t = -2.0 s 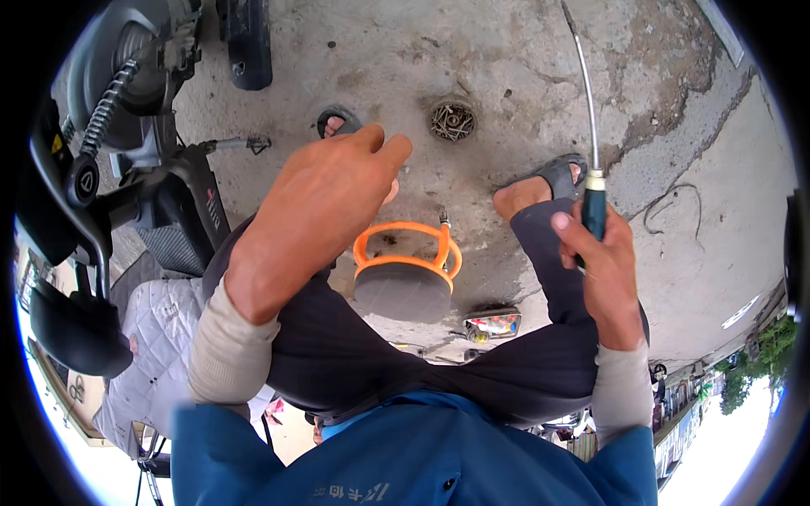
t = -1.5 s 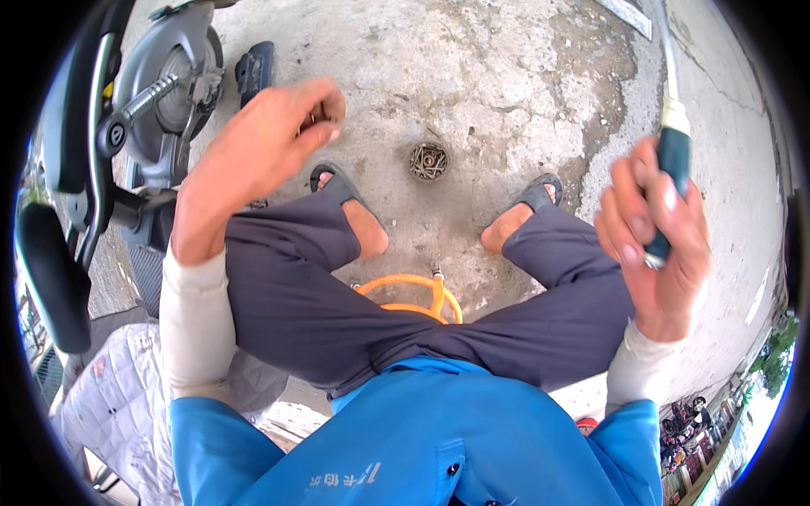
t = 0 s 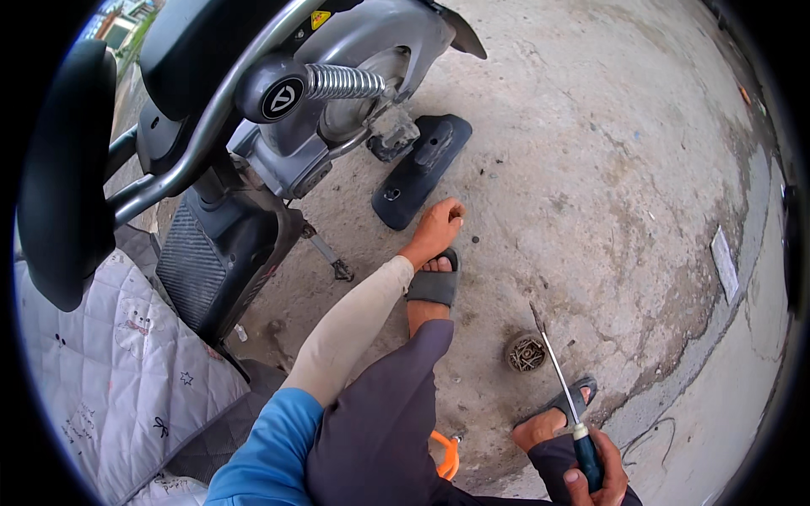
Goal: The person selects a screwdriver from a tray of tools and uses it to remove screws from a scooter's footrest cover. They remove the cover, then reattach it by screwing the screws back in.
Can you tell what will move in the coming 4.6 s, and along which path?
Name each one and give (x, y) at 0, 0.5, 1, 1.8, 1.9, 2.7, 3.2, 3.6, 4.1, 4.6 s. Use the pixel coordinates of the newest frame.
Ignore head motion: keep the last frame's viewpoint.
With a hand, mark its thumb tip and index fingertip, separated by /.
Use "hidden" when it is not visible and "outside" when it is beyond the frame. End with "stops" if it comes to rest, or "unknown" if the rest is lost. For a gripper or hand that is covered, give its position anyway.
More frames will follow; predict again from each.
long screwdriver with green handle: (573, 412) (550, 384) (459, 317) (405, 256) (402, 255) (401, 255) (403, 252) (400, 258) (393, 263) (398, 256)
small metal screw: hidden (348, 187) (331, 177) stops
left hand: (463, 222)/(463, 215) (346, 194)/(343, 185) (329, 182)/(327, 179) (326, 181)/(324, 175) (325, 181)/(324, 175) (323, 181)/(324, 173) (324, 182)/(323, 175) (328, 184)/(341, 180) (332, 184)/(342, 183) (339, 185)/(352, 185)
right hand: (576, 473)/(597, 435) (565, 437)/(580, 408) (480, 364)/(496, 335) (426, 302)/(436, 272) (423, 298)/(432, 270) (424, 298)/(429, 269) (428, 289)/(428, 270) (442, 280)/(416, 285) (435, 279)/(412, 283) (426, 286)/(428, 273)

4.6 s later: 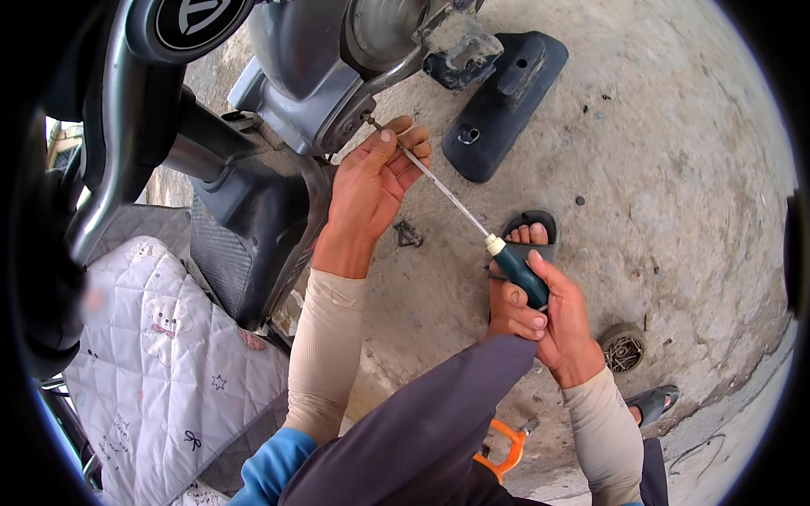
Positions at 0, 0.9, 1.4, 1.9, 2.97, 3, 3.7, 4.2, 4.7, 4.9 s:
long screwdriver with green handle: (478, 226) (469, 215) (477, 222) (471, 222) (569, 257) (572, 255) (627, 252) (620, 255) (623, 249) (623, 244)
black plastic scooter cover: (505, 106) (505, 106) (505, 106) (505, 106) (505, 106) (505, 90) (516, 92) (516, 98) (513, 107) (512, 108)
left hand: (388, 127)/(408, 126) (368, 122)/(381, 124) (365, 117)/(382, 118) (366, 116)/(381, 115) (491, 161)/(485, 158) (490, 163)/(478, 153) (481, 164)/(447, 106) (469, 166)/(443, 109) (459, 173)/(437, 114) (458, 173)/(436, 115)
right hand: (517, 275)/(519, 251) (506, 275)/(509, 237) (509, 280)/(511, 246) (511, 281)/(507, 245) (584, 309)/(591, 290) (587, 308)/(594, 290) (633, 300)/(638, 284) (630, 304)/(635, 289) (637, 299)/(645, 284) (641, 292)/(649, 276)

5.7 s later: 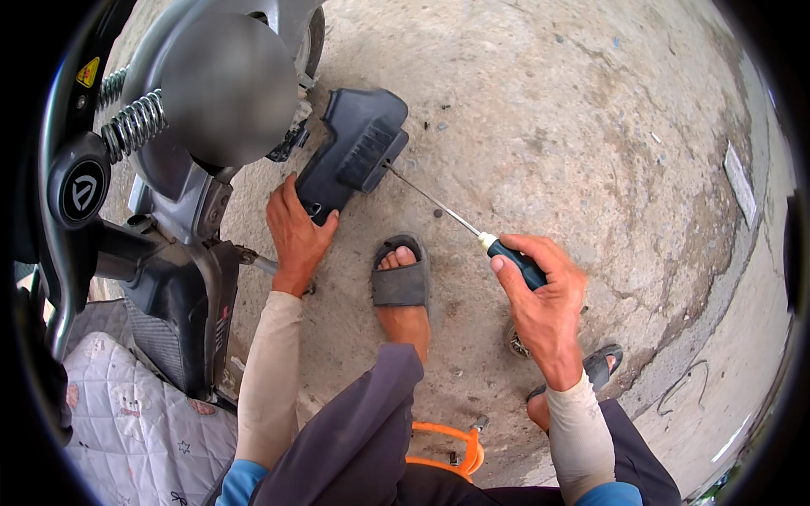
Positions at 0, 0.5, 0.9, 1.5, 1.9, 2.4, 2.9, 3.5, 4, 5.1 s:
long screwdriver with green handle: (471, 229) (488, 241) (542, 275) (524, 265) (512, 258) (497, 250) (487, 248) (481, 260) (459, 233) (427, 219)
black plastic scooter cover: (356, 151) (367, 153) (376, 198) (424, 355) (406, 354) (323, 175) (330, 181) (346, 176) (299, 146) (264, 140)
left hand: (327, 212)/(295, 175) (338, 190)/(323, 190) (341, 271)/(310, 256) (333, 369)/(332, 368) (325, 362)/(320, 361) (310, 243)/(285, 222) (315, 234)/(300, 220) (320, 234)/(304, 221) (270, 196)/(258, 186) (297, 214)/(287, 203)
right hand: (504, 261)/(511, 242) (530, 283)/(534, 265) (562, 275)/(553, 269) (562, 277)/(555, 270) (553, 274)/(544, 268) (540, 276)/(533, 264) (534, 276)/(528, 263) (529, 287)/(521, 275) (518, 266)/(507, 254) (491, 248)/(480, 239)

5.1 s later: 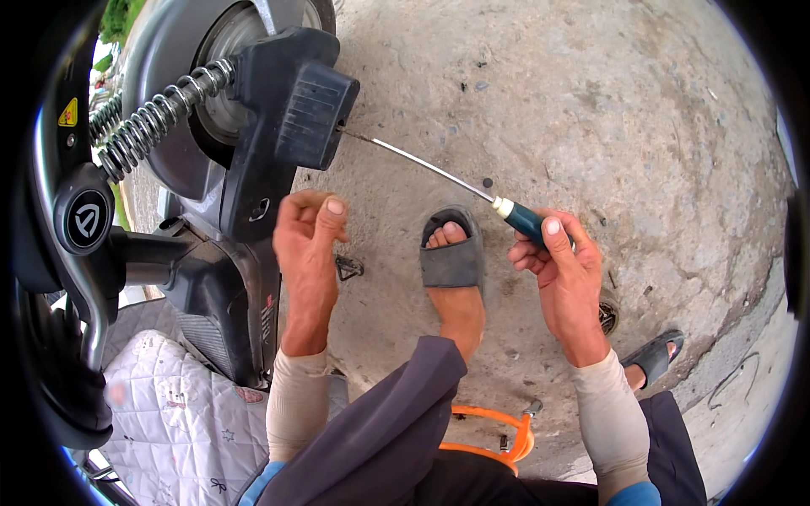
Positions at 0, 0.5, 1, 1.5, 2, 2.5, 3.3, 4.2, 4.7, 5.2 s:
long screwdriver with green handle: (476, 191) (474, 190) (472, 195) (480, 192) (471, 192) (481, 193) (562, 258) (547, 234) (539, 220) (489, 193)
black plastic scooter cover: (283, 124) (282, 123) (283, 121) (288, 119) (286, 121) (289, 120) (386, 196) (486, 289) (334, 151) (281, 128)
left hand: (329, 197)/(320, 186) (306, 126)/(316, 114) (302, 127)/(314, 112) (303, 128)/(316, 112) (299, 131)/(310, 113) (300, 135)/(315, 115) (421, 232)/(432, 219) (445, 316)/(452, 289) (395, 156)/(408, 148) (333, 132)/(351, 127)
right hand: (549, 223)/(536, 212) (553, 223)/(535, 218) (560, 222)/(528, 224) (576, 210)/(545, 209) (565, 214)/(539, 215) (573, 212)/(540, 215) (583, 252)/(571, 252) (598, 253)/(586, 250) (592, 243)/(575, 245) (560, 233)/(545, 222)

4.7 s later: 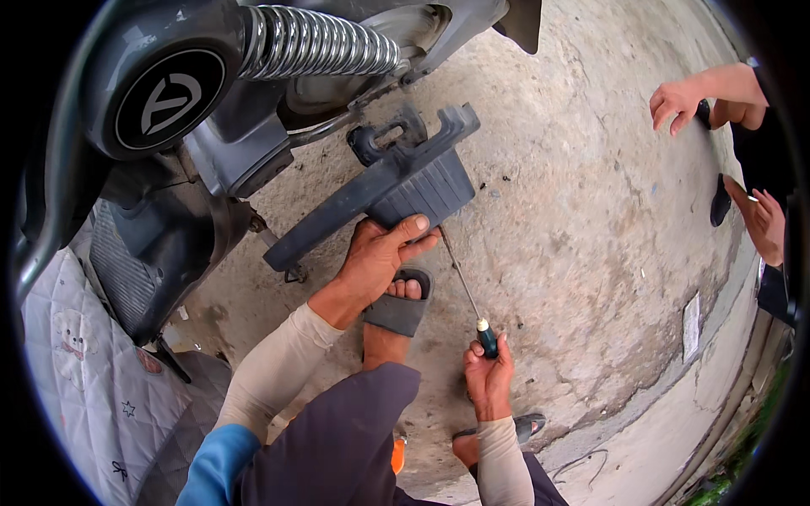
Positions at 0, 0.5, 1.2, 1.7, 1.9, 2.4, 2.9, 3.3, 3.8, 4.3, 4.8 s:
long screwdriver with green handle: (472, 304) (459, 275) (469, 278) (471, 282) (473, 279) (466, 280) (457, 279) (450, 280) (460, 277) (463, 276) (450, 275)
black plastic scooter cover: (390, 190) (360, 137) (361, 121) (358, 118) (360, 114) (361, 116) (360, 115) (360, 120) stops
left hand: (425, 220)/(430, 216) (393, 170)/(400, 170) (366, 143)/(383, 137) (363, 147)/(376, 136) (362, 146)/(374, 134) (362, 145)/(375, 135) (357, 146)/(373, 135) (357, 148)/(372, 138) (361, 152)/(377, 141) (360, 152)/(380, 142) (375, 187)/(394, 183)
right hand: (506, 335)/(493, 333) (499, 326)/(489, 313) (516, 330)/(509, 314) (511, 321)/(493, 311) (509, 319)/(493, 310) (501, 326)/(492, 316) (492, 320)/(477, 311) (507, 313)/(472, 316) (529, 308)/(496, 302) (516, 318)/(493, 310) (514, 315)/(483, 313)

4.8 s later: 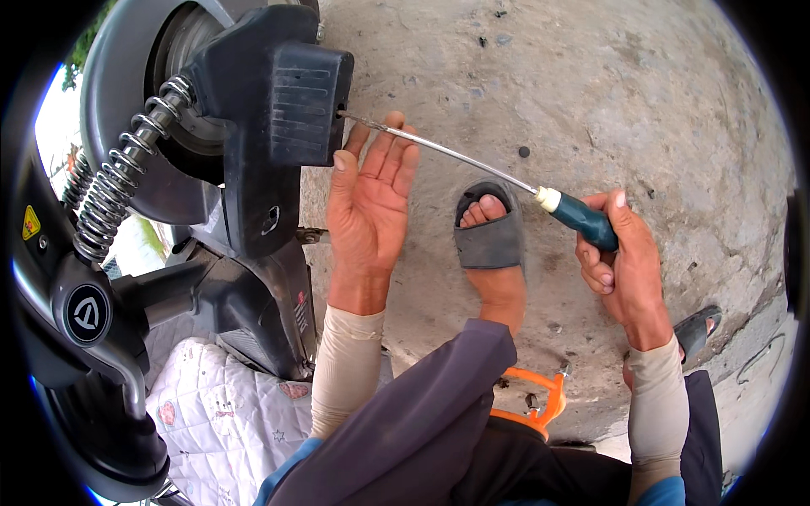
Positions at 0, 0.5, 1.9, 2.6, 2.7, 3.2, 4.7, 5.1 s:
long screwdriver with green handle: (506, 177) (521, 156) (538, 136) (539, 138) (534, 147) (537, 139) (582, 165) (606, 152)
black plastic scooter cover: (268, 116) (268, 115) (300, 110) (299, 111) (299, 113) (307, 103) (289, 115) (289, 115)
left hand: (331, 152)/(368, 123) (244, 238)/(288, 194) (258, 238)/(282, 203) (246, 235)/(266, 201) (253, 233)/(270, 205) (289, 197)/(270, 204) (357, 200)/(342, 193) (476, 100)/(472, 74)
right hand: (618, 193)/(580, 204) (633, 192)/(596, 184) (640, 189)/(623, 172) (645, 181)/(617, 171) (638, 182)/(604, 180) (638, 179)/(617, 165) (640, 235)/(615, 215) (653, 228)/(628, 203)

